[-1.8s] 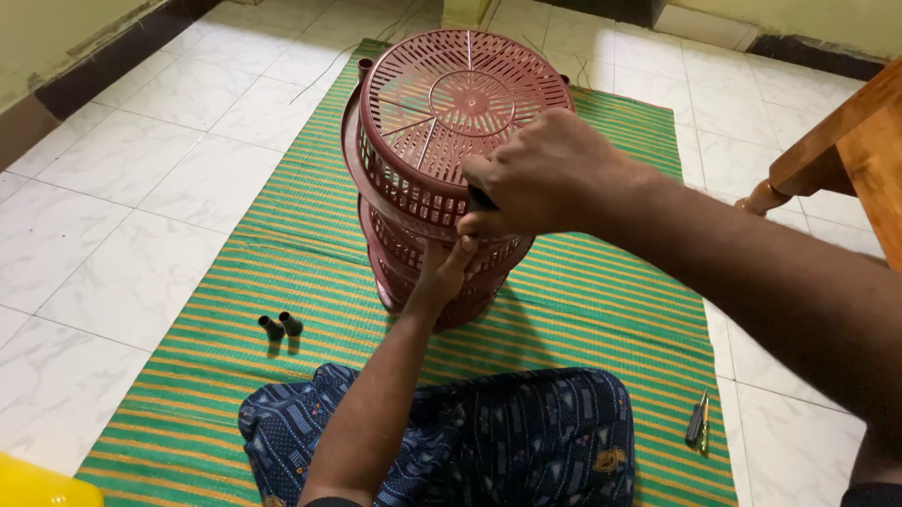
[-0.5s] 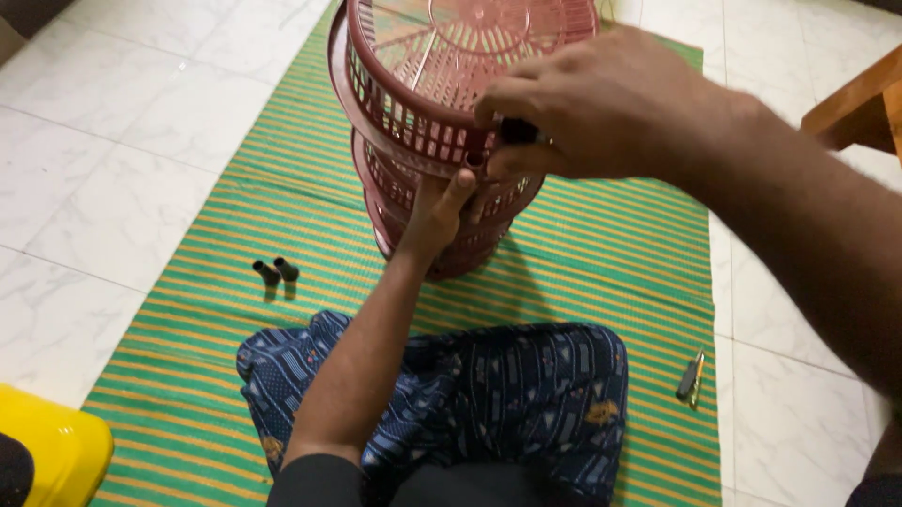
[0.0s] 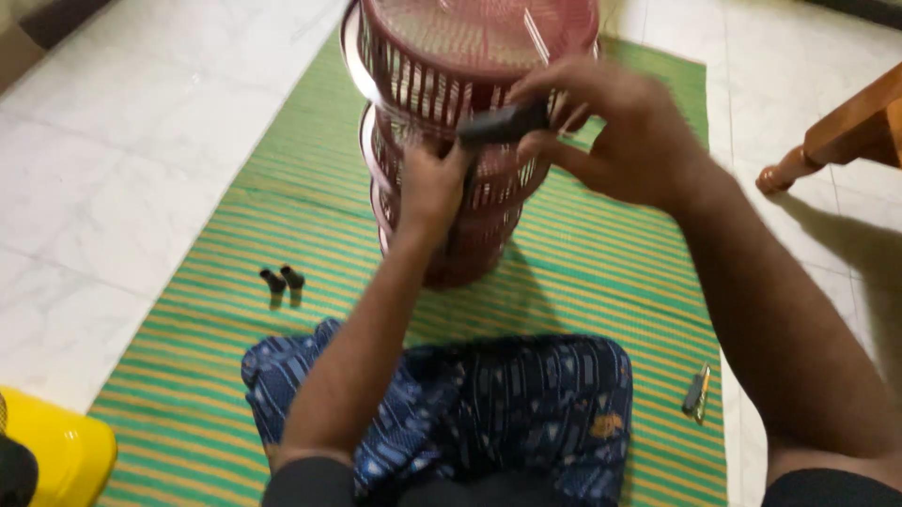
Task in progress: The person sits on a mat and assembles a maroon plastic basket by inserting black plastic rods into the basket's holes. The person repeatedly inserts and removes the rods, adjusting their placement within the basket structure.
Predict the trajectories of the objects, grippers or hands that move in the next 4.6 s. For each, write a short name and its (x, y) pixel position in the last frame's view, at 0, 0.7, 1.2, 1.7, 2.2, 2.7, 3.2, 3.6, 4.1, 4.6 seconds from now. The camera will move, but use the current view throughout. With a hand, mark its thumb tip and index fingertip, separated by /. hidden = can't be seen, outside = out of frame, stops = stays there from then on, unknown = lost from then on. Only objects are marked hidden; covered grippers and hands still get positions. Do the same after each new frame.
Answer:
maroon tiered basket rack: (462, 120) (460, 171) (473, 117) (470, 101) (454, 138) (434, 137) (454, 110) (463, 112) (476, 114) (532, 96)
round maroon basket tray: (458, 268) (450, 274) (465, 273) (460, 276) (416, 269) (400, 278) (421, 273) (432, 274) (459, 269) (357, 178)
short black plastic foot: (503, 124) (520, 192) (506, 158) (453, 156) (302, 259) (279, 299) (306, 284) (316, 285) (330, 288) (330, 288)
left hand: (473, 132)/(476, 133) (469, 186)/(470, 187) (454, 105)/(440, 119) (409, 141)/(429, 124) (333, 253)/(322, 258) (308, 283)/(301, 288) (322, 273)/(313, 266) (344, 268)/(324, 256) (413, 226)/(426, 210) (410, 169)/(408, 148)
right hand: (526, 149)/(523, 90) (555, 204)/(556, 149) (513, 172)/(520, 108) (462, 171)/(460, 109) (423, 203)/(425, 139) (422, 211)/(426, 153) (422, 208)/(428, 153) (453, 172)/(439, 152) (482, 178)/(478, 184) (659, 171)/(664, 187)

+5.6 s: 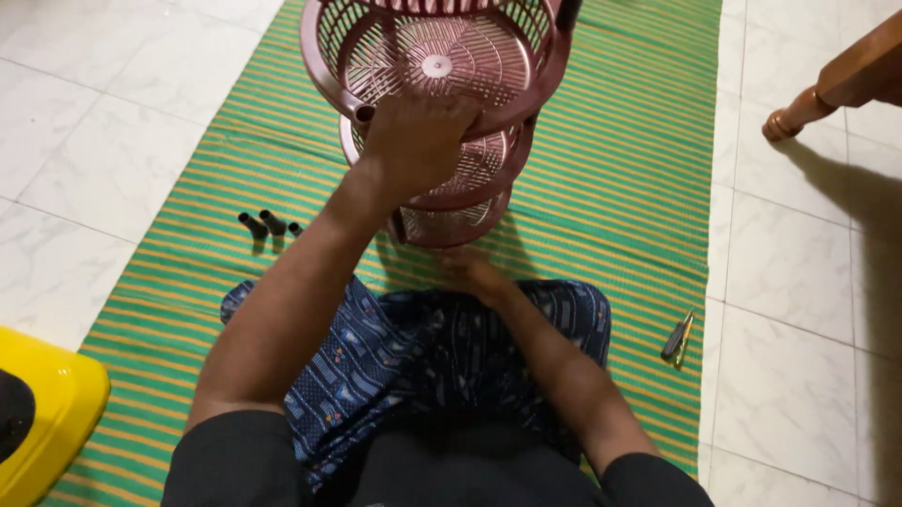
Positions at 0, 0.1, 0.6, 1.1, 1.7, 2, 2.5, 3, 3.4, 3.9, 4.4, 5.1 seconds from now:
maroon tiered basket rack: (437, 113) (435, 121) (452, 129) (460, 114) (462, 124) (478, 133) (475, 122) (471, 125) (483, 127) (483, 132) (485, 141) (487, 144)
round maroon basket tray: (423, 26) (435, 16) (459, 5) outside outside outside outside outside outside outside outside outside
left hand: (444, 136)/(463, 116) (447, 147)/(470, 127) (470, 208)/(478, 179) (501, 186)/(490, 178) (655, 37)/outside outside outside outside outside outside outside outside
right hand: (446, 263)/(437, 257) (443, 270)/(436, 267) (561, 193)/(555, 186) (631, 44)/(630, 14) (580, 48)/(572, 34) (592, 36)/(576, 18) (605, 36)/(571, 42) outside outside (585, 9)/outside (577, 8)/outside outside

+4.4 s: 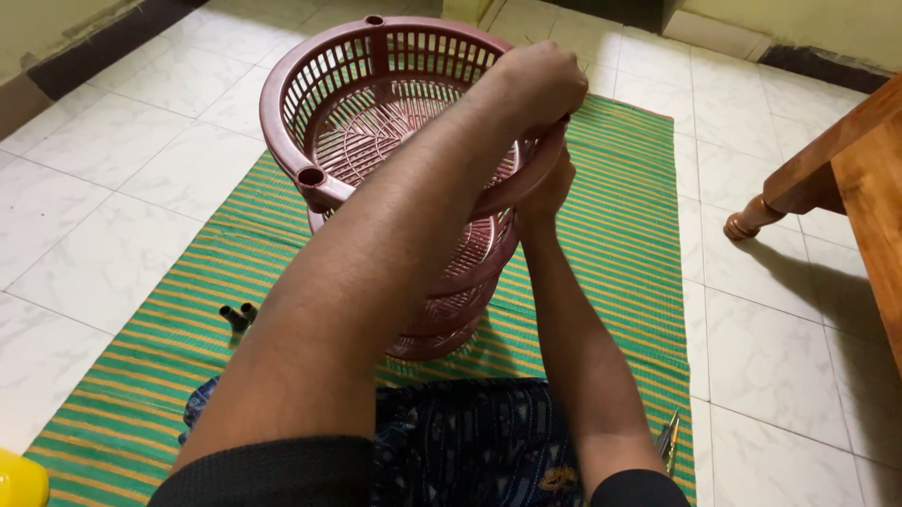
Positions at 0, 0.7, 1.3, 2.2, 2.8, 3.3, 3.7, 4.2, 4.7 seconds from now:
maroon tiered basket rack: (451, 246) (452, 250) (433, 241) (418, 236) (422, 231) (417, 230) (414, 229) (425, 246) (424, 238)
round maroon basket tray: (414, 115) (408, 123) (416, 121) (415, 119) (431, 117) (421, 108) (418, 89) (439, 131) (438, 121)
long black plastic rod: hidden hidden hidden hidden hidden hidden (289, 167) (316, 175) (314, 168)
left hand: (533, 121)/(545, 112) (541, 118)/(553, 103) (532, 136)/(532, 135) (468, 146)/(528, 88) (314, 184)/(305, 176) (337, 218)/(326, 199) (402, 276)/(338, 254) (437, 289)/(392, 278) (426, 299)/(420, 285)
right hand: (527, 139)/(539, 129) (530, 131)/(531, 129) (545, 138)/(536, 132) (529, 143)/(527, 142) (537, 227)/(552, 212) (499, 230)/(505, 210) (526, 157)/(524, 158) (582, 184)/(576, 181) (340, 253)/(373, 202)

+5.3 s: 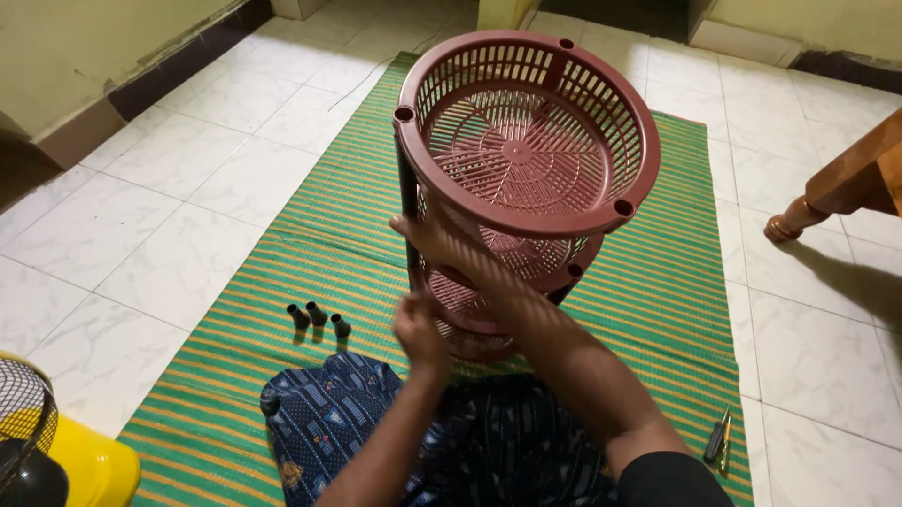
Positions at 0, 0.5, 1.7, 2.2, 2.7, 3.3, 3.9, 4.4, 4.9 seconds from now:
maroon tiered basket rack: (500, 239) (504, 236) (500, 245) (494, 246) (506, 250) (506, 230) (497, 212) (499, 218) (498, 210)
round maroon basket tray: (524, 135) (529, 127) (525, 120) (523, 117) (536, 82) (546, 45) (268, 164) (268, 220) (304, 214)
long black plastic rod: (407, 180) (409, 164) (491, 235) (491, 234) (483, 254) (506, 223) (513, 203) (510, 228) (509, 208)
left hand: (424, 286)/(428, 286) (431, 170)/(428, 160) (485, 268)/(481, 245) (541, 222)/(527, 164) (586, 169)/(522, 156) (558, 71)/(509, 50) (168, 145)/(198, 162) (233, 253)/(246, 234) (278, 236)/(283, 228)
right hand: (388, 222)/(413, 166) (465, 277)/(468, 262) (481, 235)/(467, 226) (479, 229)/(468, 205) (456, 257)/(459, 226) (478, 227)/(487, 230) (487, 206)/(499, 216) (485, 224)/(493, 233) (444, 270)/(453, 243)

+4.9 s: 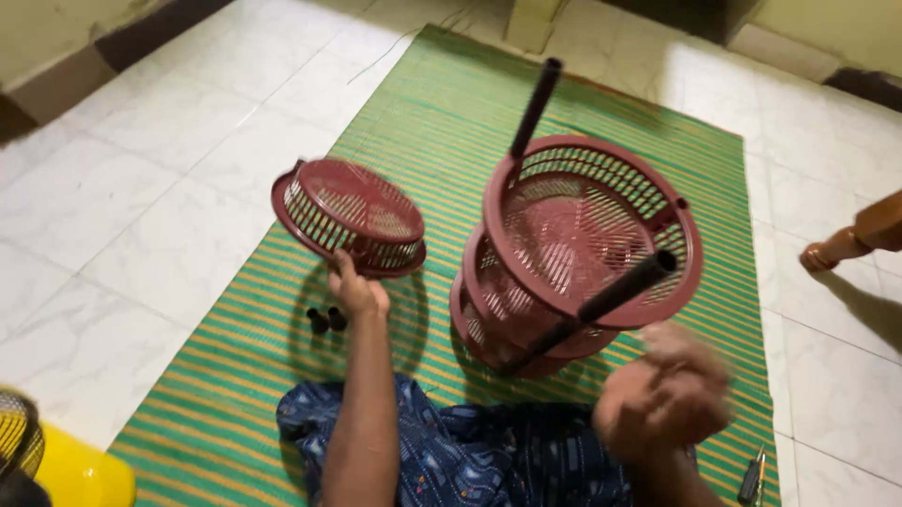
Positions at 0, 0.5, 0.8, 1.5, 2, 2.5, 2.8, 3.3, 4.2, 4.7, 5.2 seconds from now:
maroon tiered basket rack: (571, 253) (571, 253) (571, 253) (571, 253) (571, 253) (587, 241) (567, 234) (577, 234) (576, 235) stops
round maroon basket tray: (350, 217) (327, 202) (353, 205) (374, 216) stops
long black plastic rod: (624, 287) (624, 287) (624, 287) (624, 287) (624, 287) (641, 275) (638, 283) (634, 276) (631, 283) stops
left hand: (335, 252)/(336, 240) (293, 256)/(300, 239) (320, 247)/(320, 243) (351, 234)/(355, 229) (487, 255)/(492, 237) (653, 295)/(628, 298) (655, 290)/(622, 299) (650, 301)/(626, 304) (647, 316)/(620, 308) (624, 287)/(612, 304) (631, 294)/(614, 304)
right hand: (614, 387)/(633, 358) (401, 241)/(398, 240) (403, 250)/(398, 247) (392, 249)/(404, 226) (681, 328)/(716, 295) (671, 237)/(654, 240) (693, 231)/(670, 267) (663, 250)/(644, 270) (651, 267)/(634, 275) (664, 278)/(638, 266) (690, 256)/(643, 262)

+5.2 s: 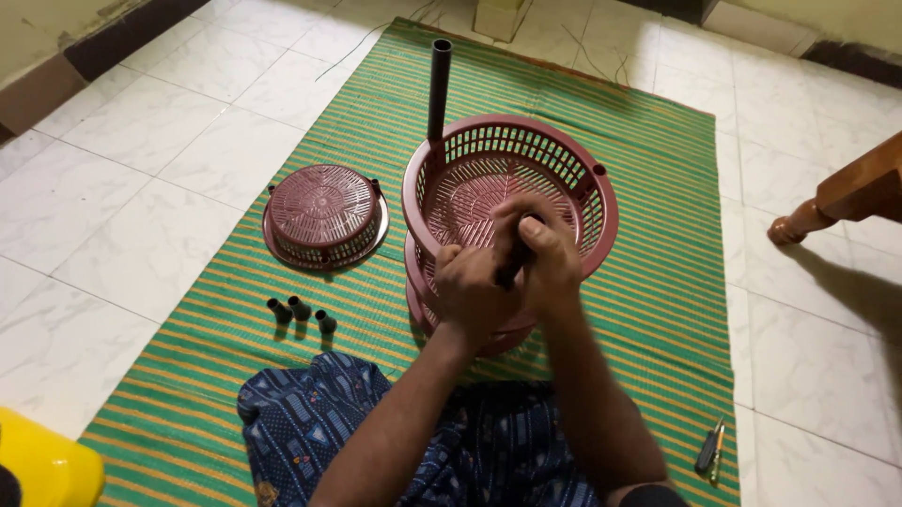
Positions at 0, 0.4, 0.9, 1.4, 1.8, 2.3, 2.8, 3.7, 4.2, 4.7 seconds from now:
right hand: (535, 220)/(510, 231) (533, 208)/(525, 245) (524, 206)/(525, 240) (517, 227)/(505, 236) (538, 224)/(513, 233) (534, 221)/(521, 225) (536, 214)/(515, 241) (493, 237)/(503, 243) (528, 216)/(517, 240) (543, 217)/(528, 224)

